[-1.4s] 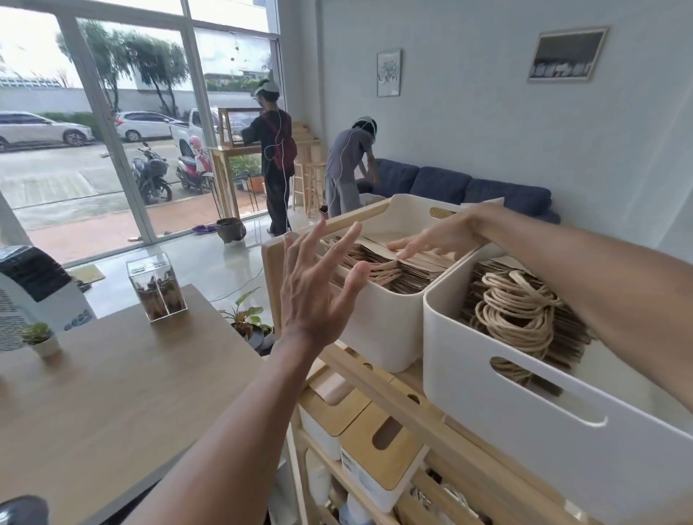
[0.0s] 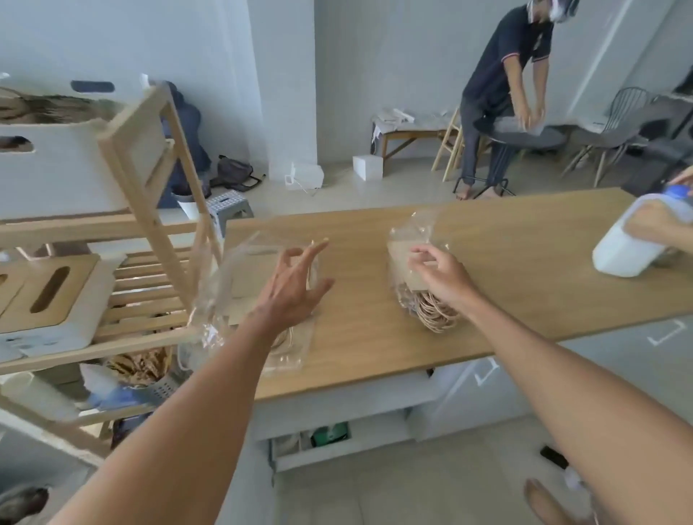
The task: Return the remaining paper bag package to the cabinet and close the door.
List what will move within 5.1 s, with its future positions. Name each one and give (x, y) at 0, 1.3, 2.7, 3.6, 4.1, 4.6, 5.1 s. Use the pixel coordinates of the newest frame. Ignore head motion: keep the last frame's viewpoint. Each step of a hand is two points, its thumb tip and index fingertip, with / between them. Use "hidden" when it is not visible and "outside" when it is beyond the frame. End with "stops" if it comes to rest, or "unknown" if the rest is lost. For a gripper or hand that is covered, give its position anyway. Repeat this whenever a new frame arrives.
small plastic-wrapped pack of paper bags with thick bundle of handles: (420, 276) (434, 335) (397, 395) (404, 400) stops
wide flat paper bags in loose clear plastic: (258, 298) (258, 298) (258, 298) (258, 298) (258, 298) (287, 305) (324, 378)
left hand: (335, 281)/(326, 245) (415, 330)/(408, 345) (392, 403)/(383, 396) (360, 405)/(355, 397) (258, 318)/(211, 300) (265, 318)/(250, 328) (292, 412)/(284, 403)
right hand: (408, 261)/(406, 252) (445, 319)/(444, 340) (415, 389)/(413, 390) (369, 374)/(364, 370) (314, 304)/(323, 309) (318, 302)/(315, 300) (363, 376)/(358, 372)

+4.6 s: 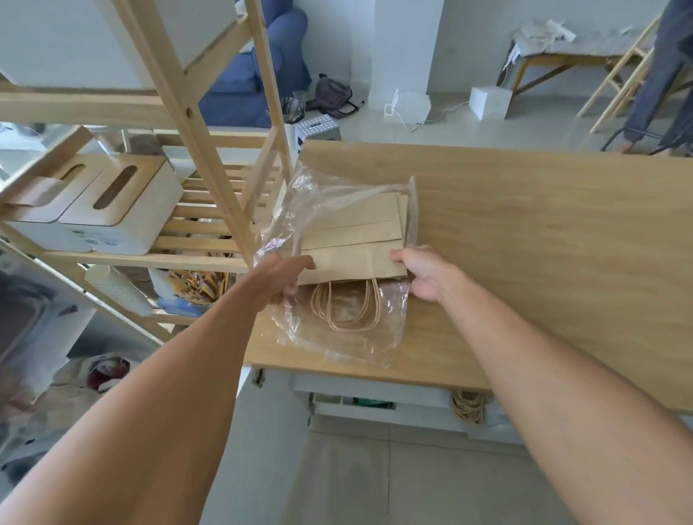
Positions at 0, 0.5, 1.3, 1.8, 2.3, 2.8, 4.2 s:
wide flat paper bags in loose clear plastic: (349, 254) (372, 374) (375, 453) (362, 353) (361, 363) stops
white cabinet door: (260, 455) (260, 455) (260, 455) (260, 455) (260, 455) (225, 506) (395, 435)
left hand: (315, 266)/(298, 273) (319, 404)/(314, 384) (332, 482)/(332, 472) (335, 361)/(324, 352) (326, 394)/(312, 383) outside (417, 521)/(406, 511)
right hand: (387, 261)/(385, 256) (427, 384)/(420, 373) (415, 454)/(425, 438) (391, 372)/(393, 369) (388, 436)/(387, 433) outside outside

